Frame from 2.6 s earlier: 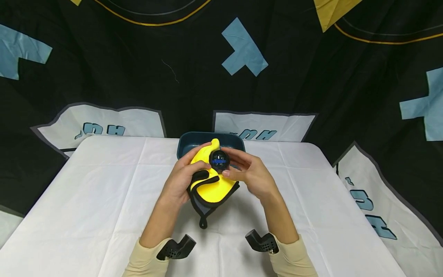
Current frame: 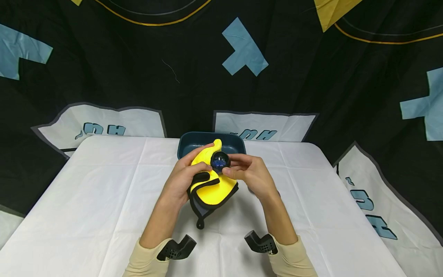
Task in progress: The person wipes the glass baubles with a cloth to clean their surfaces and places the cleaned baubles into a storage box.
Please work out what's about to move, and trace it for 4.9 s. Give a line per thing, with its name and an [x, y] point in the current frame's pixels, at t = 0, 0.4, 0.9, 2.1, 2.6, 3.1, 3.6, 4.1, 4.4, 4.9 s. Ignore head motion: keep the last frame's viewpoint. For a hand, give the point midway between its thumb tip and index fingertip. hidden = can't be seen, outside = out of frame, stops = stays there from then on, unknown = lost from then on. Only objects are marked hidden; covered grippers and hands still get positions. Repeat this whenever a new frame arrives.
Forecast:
yellow cloth with dark trim: [210, 183] [210, 182] [211, 183] [211, 184] [210, 182] [209, 182] [208, 182] [208, 182] [205, 179] [197, 174]
blue glass bauble: [220, 162] [219, 161] [221, 162] [221, 163] [219, 161] [217, 161] [217, 162] [220, 164] [220, 162] [225, 147]
left hand: [213, 155] [211, 155] [214, 156] [213, 156] [211, 155] [210, 154] [210, 154] [211, 155] [206, 153] [195, 149]
right hand: [226, 163] [223, 158] [225, 163] [225, 162] [225, 158] [222, 160] [221, 162] [223, 162] [225, 159] [228, 142]

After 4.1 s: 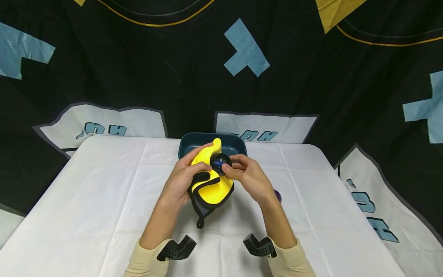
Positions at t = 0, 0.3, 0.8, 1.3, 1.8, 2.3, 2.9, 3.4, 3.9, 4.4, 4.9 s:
yellow cloth with dark trim: [209, 182] [206, 179] [198, 174] stops
blue glass bauble: [221, 164] [222, 162] [222, 146] [220, 125] [217, 138] [217, 148] [220, 148] [220, 149] [233, 146] stops
left hand: [212, 155] [208, 153] [196, 149] stops
right hand: [224, 163] [226, 159] [229, 142] [225, 124] [219, 136] [218, 143] [219, 145] [221, 142] [232, 138] [255, 149] [271, 171]

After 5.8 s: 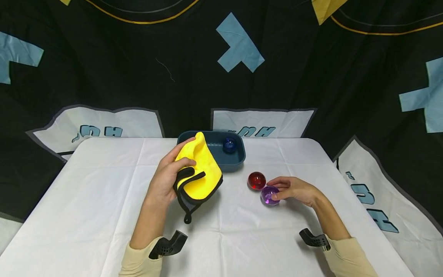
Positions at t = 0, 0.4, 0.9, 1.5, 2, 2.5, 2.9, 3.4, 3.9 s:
purple glass bauble: [270, 196] [270, 197] [272, 195] [259, 166] [222, 157] [210, 157] [210, 160] stops
left hand: [195, 150] [194, 150] [196, 150] [199, 151] [200, 151] [202, 151] stops
right hand: [271, 192] [271, 193] [273, 191] [261, 161] [223, 152] [210, 153] [211, 156] [214, 160] [215, 161]

